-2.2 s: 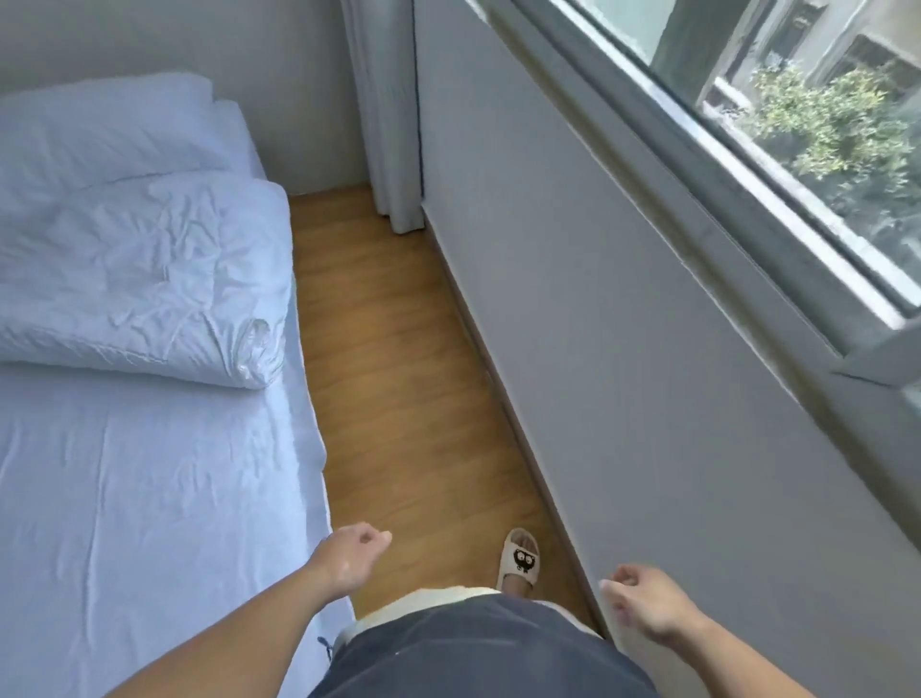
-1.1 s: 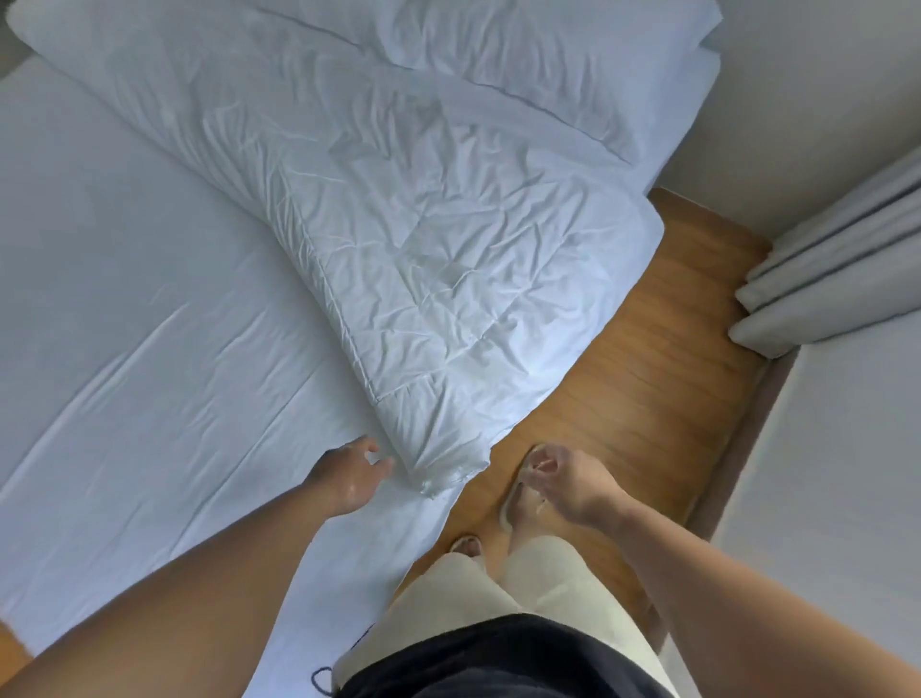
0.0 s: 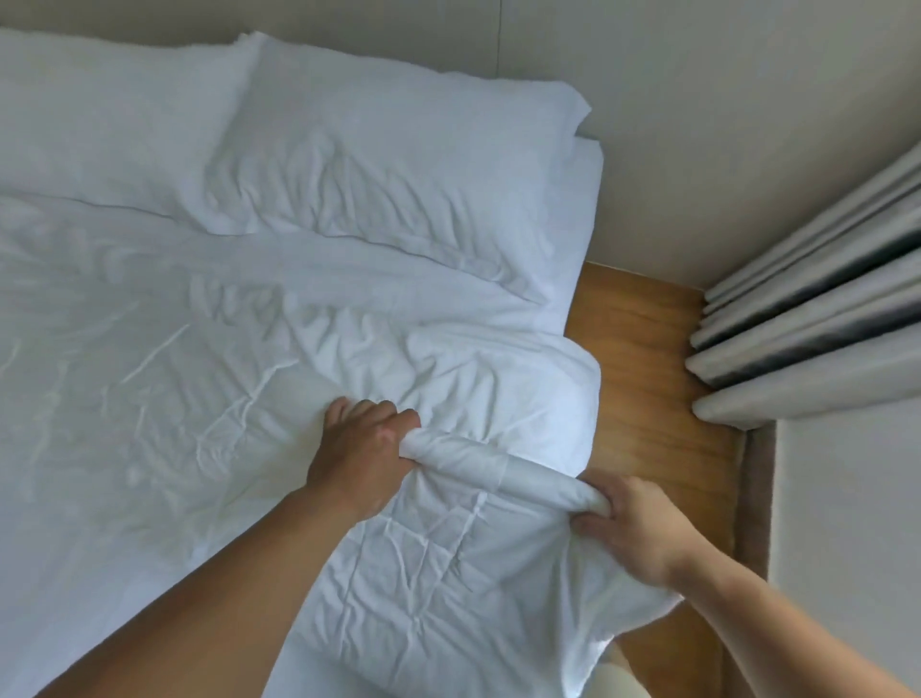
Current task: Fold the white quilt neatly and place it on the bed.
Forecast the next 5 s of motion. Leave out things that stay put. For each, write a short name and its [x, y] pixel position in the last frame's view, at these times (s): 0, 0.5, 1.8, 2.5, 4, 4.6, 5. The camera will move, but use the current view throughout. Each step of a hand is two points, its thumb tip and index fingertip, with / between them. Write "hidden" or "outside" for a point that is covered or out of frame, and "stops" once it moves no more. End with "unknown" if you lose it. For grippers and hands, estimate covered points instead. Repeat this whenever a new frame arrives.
white quilt: [273, 432] [377, 404] [232, 393] [122, 371] [123, 347] [119, 340] [174, 358]
left hand: [413, 472]/[407, 445] [483, 349]/[473, 328] [401, 530]/[372, 594] [261, 341]/[224, 352] [131, 331]/[96, 330] [190, 379]/[159, 376] [284, 427]/[250, 428]
right hand: [580, 529]/[582, 519] [596, 356]/[601, 355] [473, 353]/[483, 342] [208, 296]/[232, 295] [121, 322]/[90, 300] [212, 351]/[188, 333] [302, 387]/[268, 361]

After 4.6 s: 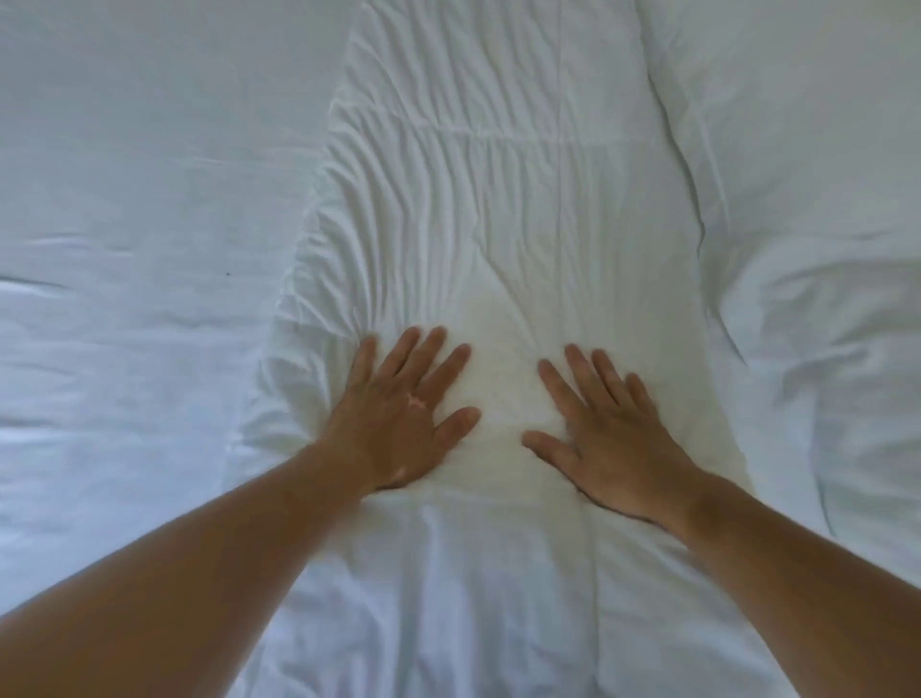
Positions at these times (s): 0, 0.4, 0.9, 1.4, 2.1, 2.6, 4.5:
white quilt: [497, 245] [498, 397] [505, 614] outside outside outside hidden
left hand: [468, 411]/[460, 345] outside/[404, 583] outside outside outside outside unknown
right hand: [530, 435]/[545, 359] outside/[548, 564] outside outside outside outside unknown

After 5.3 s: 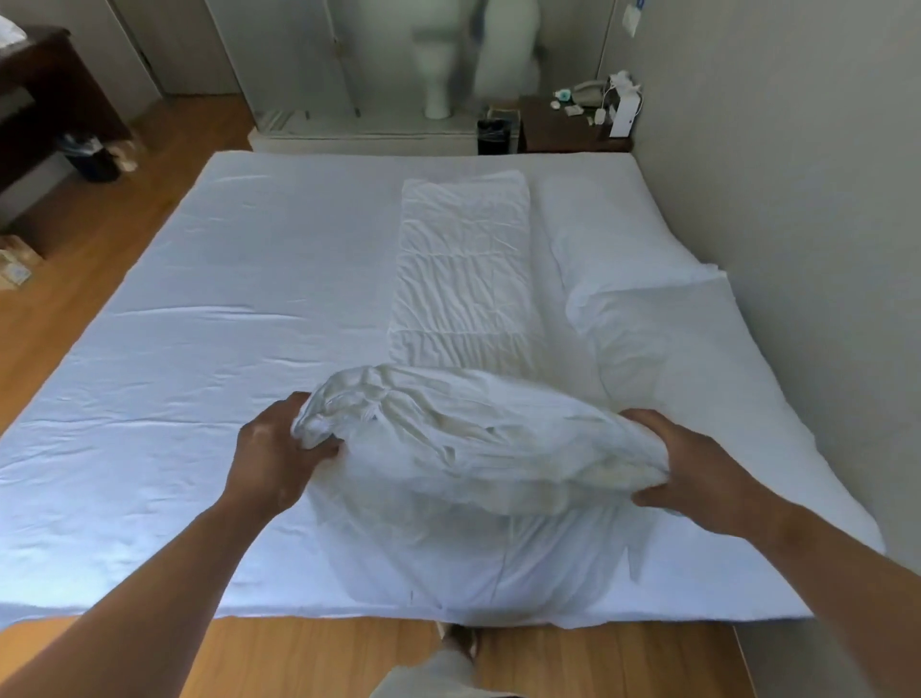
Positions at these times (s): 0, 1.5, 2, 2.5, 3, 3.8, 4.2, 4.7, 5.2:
white quilt: [468, 374] [461, 304] [466, 322] [467, 325] [466, 358] [473, 369] [477, 425] [442, 620] outside
left hand: [337, 448]/[324, 417] [426, 293]/[420, 284] [441, 320]/[431, 330] [443, 324]/[438, 312] [398, 396]/[387, 403] [400, 493]/[387, 499] [374, 581]/[368, 577] outside outside
right hand: [624, 507]/[614, 423] [509, 296]/[512, 283] [496, 313]/[511, 328] [504, 314]/[506, 302] [536, 402]/[550, 415] [553, 504]/[564, 495] [591, 576]/[601, 566] outside outside

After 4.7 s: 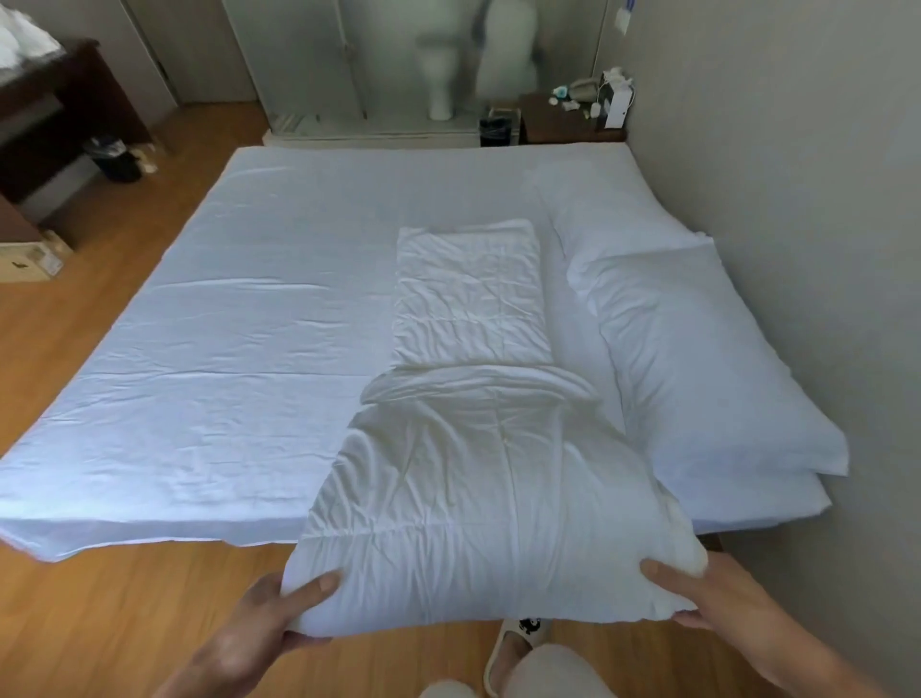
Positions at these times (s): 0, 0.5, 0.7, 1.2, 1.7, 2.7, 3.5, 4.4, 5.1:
white quilt: [482, 432] [459, 467] [462, 411] [481, 256] [474, 248] [470, 259] [469, 269] [478, 299] [471, 296]
left hand: [351, 579]/[348, 564] [281, 574]/[242, 572] [299, 436]/[287, 445] [379, 190]/[366, 216] [400, 178]/[395, 188] [408, 197]/[399, 205] [420, 235]/[406, 251] [443, 288]/[435, 275] [411, 316]/[391, 339]
right hand: [644, 573]/[642, 553] [641, 510]/[641, 493] [631, 417]/[631, 403] [583, 200]/[581, 211] [539, 181]/[544, 193] [546, 198]/[548, 202] [522, 229]/[527, 247] [547, 260]/[552, 283] [551, 320]/[547, 336]

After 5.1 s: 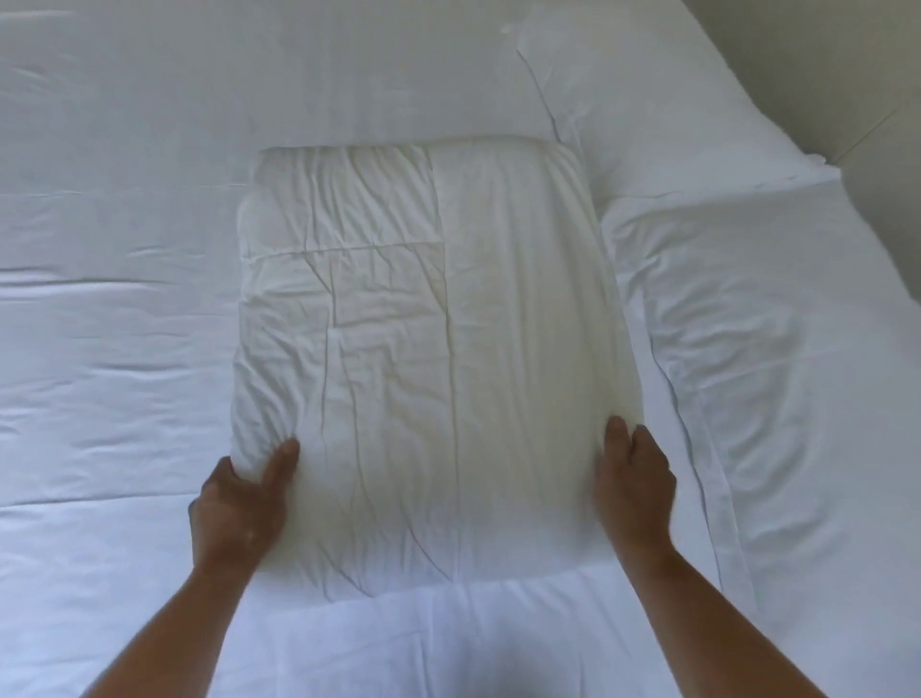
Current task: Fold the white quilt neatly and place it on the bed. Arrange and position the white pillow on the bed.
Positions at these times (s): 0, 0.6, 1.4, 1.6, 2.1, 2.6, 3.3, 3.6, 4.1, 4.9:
white quilt: [432, 367] [433, 367] [448, 366] [446, 355] [450, 354] [456, 357] [454, 382] [451, 381] [389, 358] [389, 358]
white pillow: [792, 374] [792, 374] [792, 374] [792, 374] [792, 374] [792, 374] [792, 374] [792, 374] [792, 374] [822, 399]
left hand: [292, 444]/[258, 475] [266, 529]/[255, 531] [383, 194]/[361, 147] [381, 224]/[363, 190] [376, 227]/[356, 196] [400, 291]/[385, 245] [326, 454]/[292, 393] [330, 454]/[292, 396] [555, 441]/[495, 401] [850, 405]/[718, 387]
right hand: [614, 425]/[604, 461] [645, 483]/[637, 516] [459, 193]/[476, 143] [458, 219]/[474, 185] [461, 219]/[479, 186] [420, 306]/[440, 246] [534, 427]/[551, 363] [531, 425]/[556, 365] [674, 440]/[696, 395] outside

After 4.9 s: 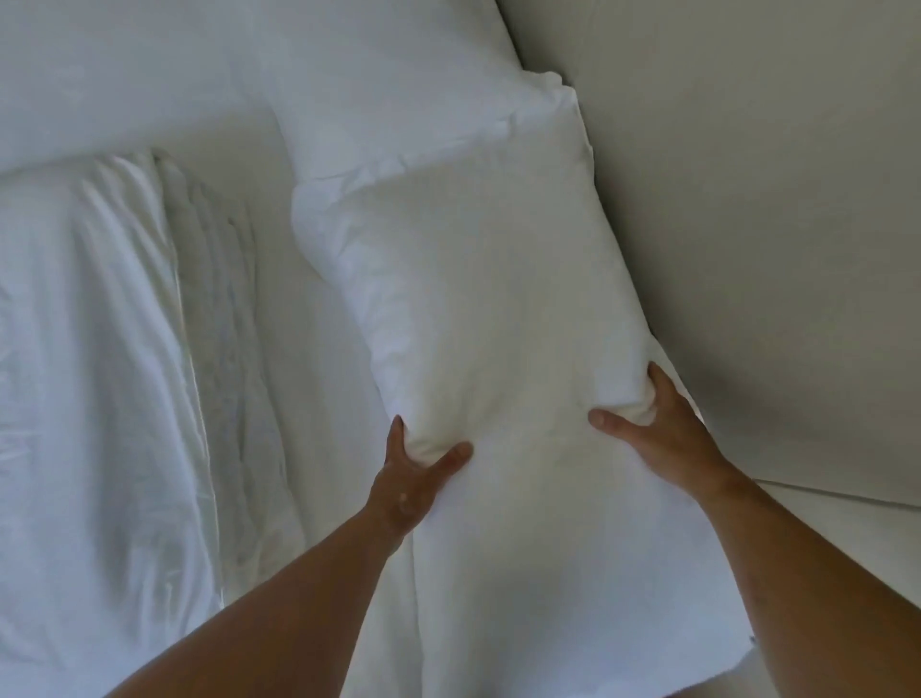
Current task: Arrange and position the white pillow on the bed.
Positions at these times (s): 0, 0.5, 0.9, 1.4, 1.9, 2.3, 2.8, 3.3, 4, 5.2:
white quilt: [108, 417] [108, 417] [108, 417] [108, 417] [108, 417] [108, 417] [108, 417] [108, 417] [158, 412] [97, 456]
white pillow: [525, 403] [533, 405] [543, 420] [76, 473] outside outside outside outside stops
left hand: [475, 443]/[397, 415] [504, 442]/[461, 398] [420, 449]/[391, 364] unknown
right hand: [587, 415]/[638, 363] [590, 415]/[617, 367] [580, 432]/[678, 300] unknown

